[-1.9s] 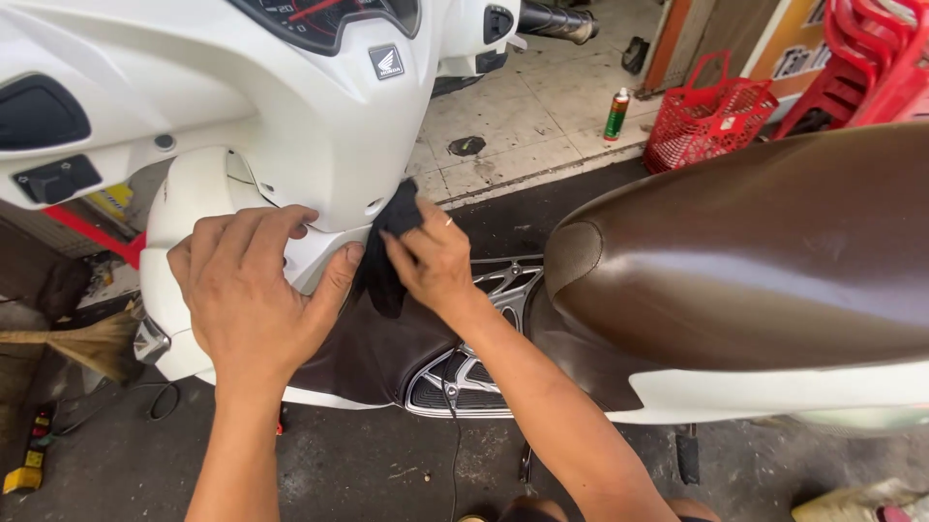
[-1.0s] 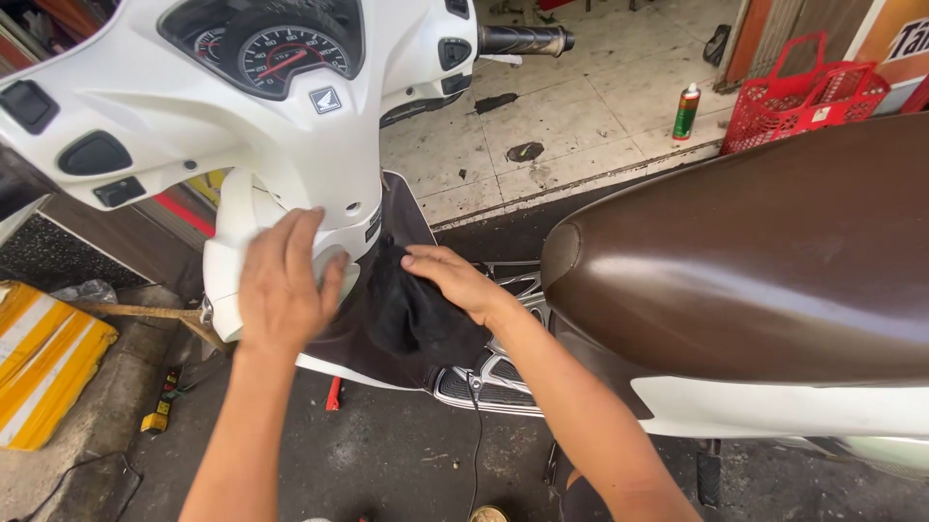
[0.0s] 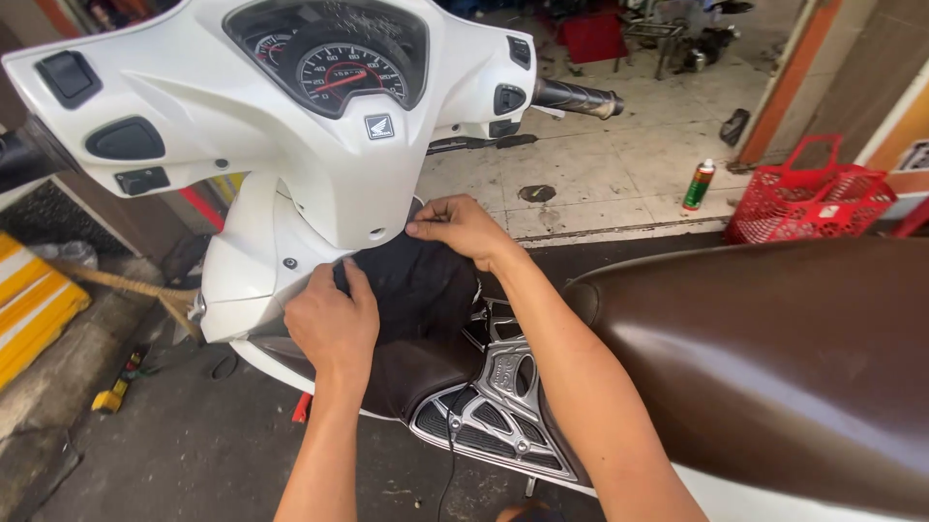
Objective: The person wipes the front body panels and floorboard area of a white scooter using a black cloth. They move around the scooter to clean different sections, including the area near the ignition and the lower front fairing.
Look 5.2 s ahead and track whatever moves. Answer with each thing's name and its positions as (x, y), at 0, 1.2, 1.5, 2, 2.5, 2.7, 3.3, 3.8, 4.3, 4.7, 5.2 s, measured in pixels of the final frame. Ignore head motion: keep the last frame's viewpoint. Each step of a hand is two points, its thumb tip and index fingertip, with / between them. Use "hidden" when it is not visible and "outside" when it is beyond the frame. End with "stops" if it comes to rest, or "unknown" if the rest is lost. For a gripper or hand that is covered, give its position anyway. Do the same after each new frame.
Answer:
black cloth: (411, 283) (403, 260) (399, 268) (395, 279) (388, 283) (388, 285) (391, 278) (398, 295) (413, 324) (421, 286) (412, 268)
left hand: (339, 259)/(345, 291) (359, 263)/(383, 283) (361, 269)/(384, 291) (345, 283)/(369, 300) (343, 290)/(367, 312) (343, 290)/(367, 313) (345, 284)/(371, 308) (357, 307)/(364, 305) (339, 301)/(347, 296) (385, 279)/(397, 310) (384, 279)/(406, 311)
right hand: (408, 228)/(415, 226) (423, 168)/(416, 188) (422, 175)/(426, 175) (418, 184)/(424, 184) (420, 193)/(426, 191) (420, 195)/(426, 193) (422, 201)/(427, 197) (420, 274)/(424, 266) (431, 284)/(423, 280) (414, 228)/(413, 224) (410, 196)/(413, 199)

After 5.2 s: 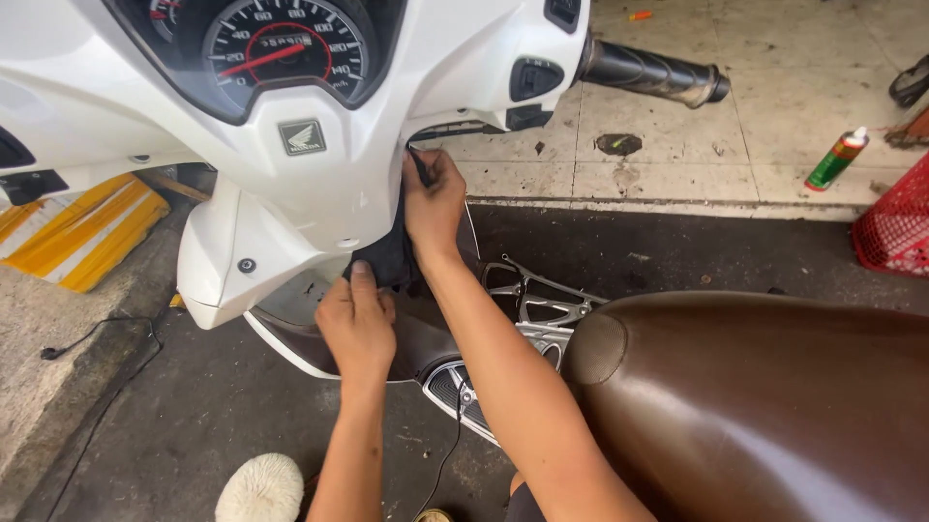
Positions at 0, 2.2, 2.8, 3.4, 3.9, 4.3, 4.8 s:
black cloth: (389, 254) (351, 281) (369, 293) (391, 295) (399, 227) (381, 268) (392, 431)
right hand: (400, 160)/(405, 163) (378, 221)/(389, 180) (394, 277)/(395, 253) (424, 303)/(421, 279) (381, 255)/(404, 218) (395, 276)/(392, 246) (398, 397)/(391, 397)

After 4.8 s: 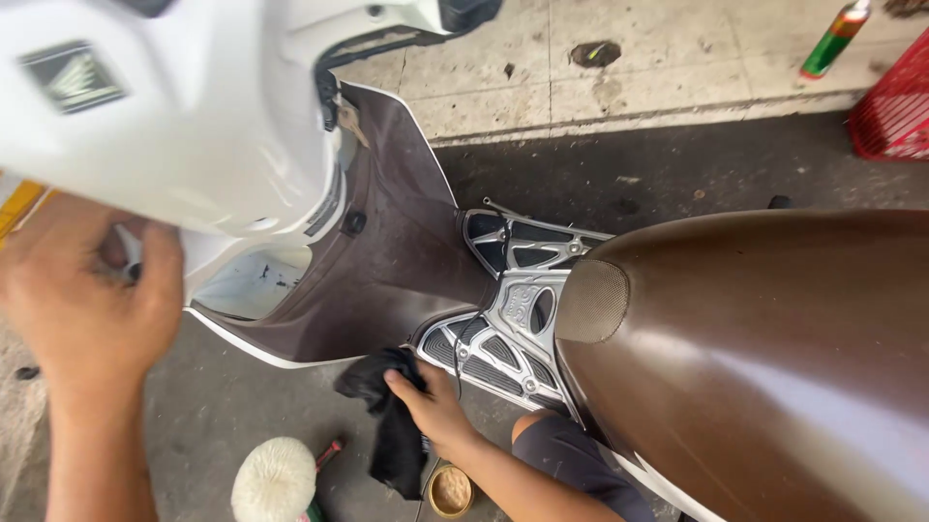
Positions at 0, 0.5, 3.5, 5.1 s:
black cloth: (389, 413) (424, 441) outside (681, 14)
white scooter handlebar with speedometer: (116, 65) (116, 65) hidden (49, 197)
left hand: (147, 226)/(144, 224) (176, 226)/(158, 219) unknown
right hand: (390, 377)/(384, 378) (430, 396)/(438, 433) unknown

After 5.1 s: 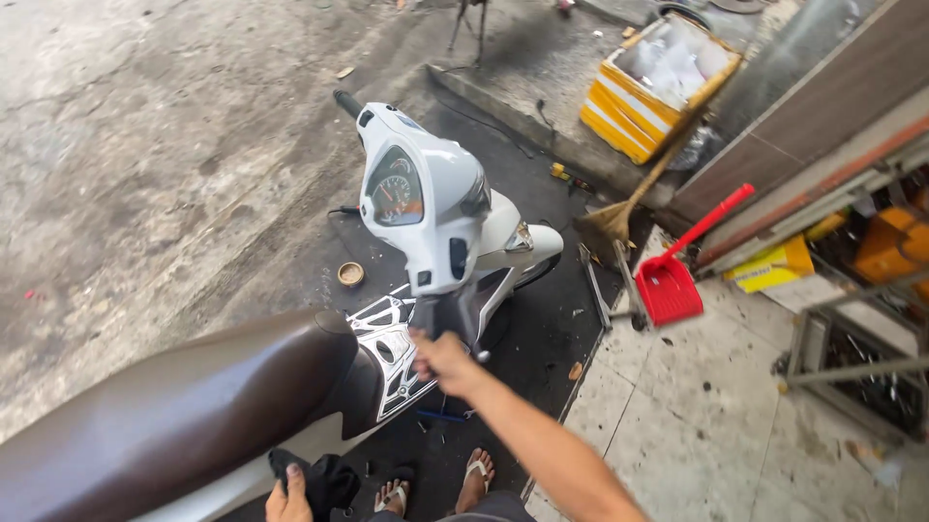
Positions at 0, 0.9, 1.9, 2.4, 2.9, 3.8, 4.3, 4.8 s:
black cloth: (322, 479) (424, 417) (398, 439) (381, 426) (365, 361) (371, 257) (380, 258) (391, 240)
left hand: (294, 467)/(305, 479) (398, 406)/(408, 406) (377, 439)/(396, 459) (319, 428)/(350, 397) (370, 357)/(365, 355) (386, 270)/(379, 251) (389, 261)/(398, 259) (402, 241)/(405, 236)
right hand: (411, 335)/(407, 339) (461, 370)/(441, 326) (429, 458)/(418, 422) (410, 391)/(401, 396) (440, 315)/(422, 306) unknown

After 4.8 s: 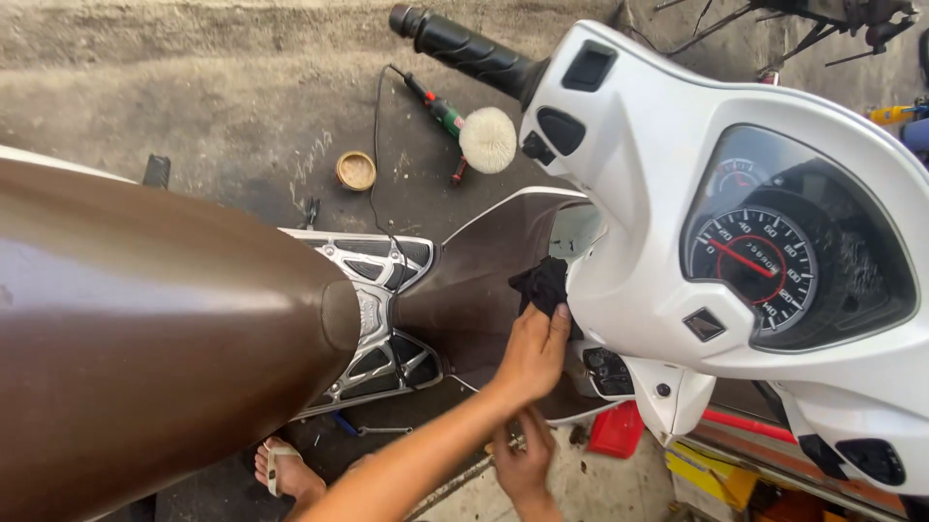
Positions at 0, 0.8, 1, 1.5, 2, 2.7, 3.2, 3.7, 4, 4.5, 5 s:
black cloth: (543, 287) (595, 337) (587, 348) (567, 380) (567, 370) (562, 369) (567, 387) (602, 363) (581, 353) (572, 385) (593, 354)
left hand: (565, 313)/(569, 302) (591, 370)/(573, 365) (597, 386)/(605, 355) (586, 424)/(587, 390) (599, 487)/(600, 384) (579, 489)/(579, 374) (576, 466)/(590, 394) (612, 472)/(628, 408) (599, 449)/(620, 389) (593, 466)/(616, 413) (603, 462)/(631, 387)

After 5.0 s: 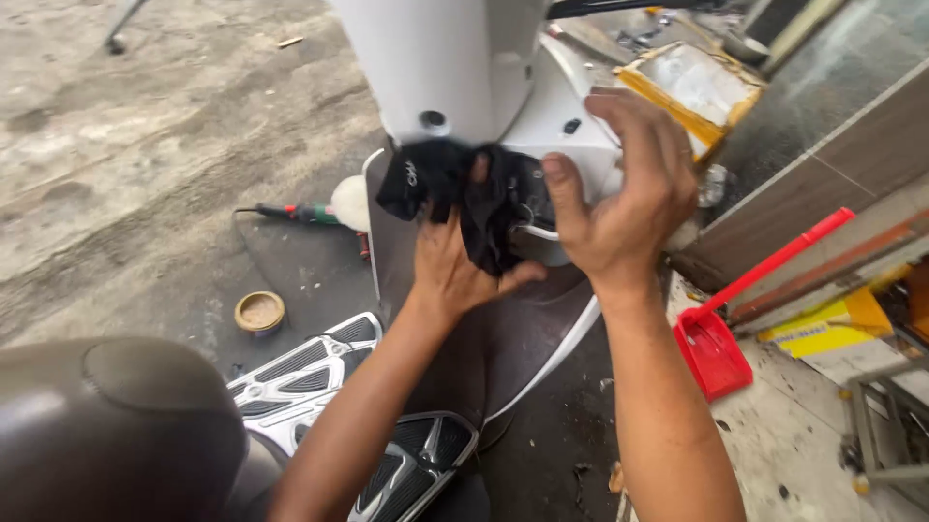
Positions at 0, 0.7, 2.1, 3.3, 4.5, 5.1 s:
black cloth: (450, 188) (459, 209) (461, 188) (448, 224) (353, 181) (413, 182)
left hand: (548, 277)/(503, 187) (545, 275)/(512, 191) (548, 256)/(498, 177) (524, 275)/(490, 213) (350, 183)/(362, 162) (443, 195)/(421, 155)

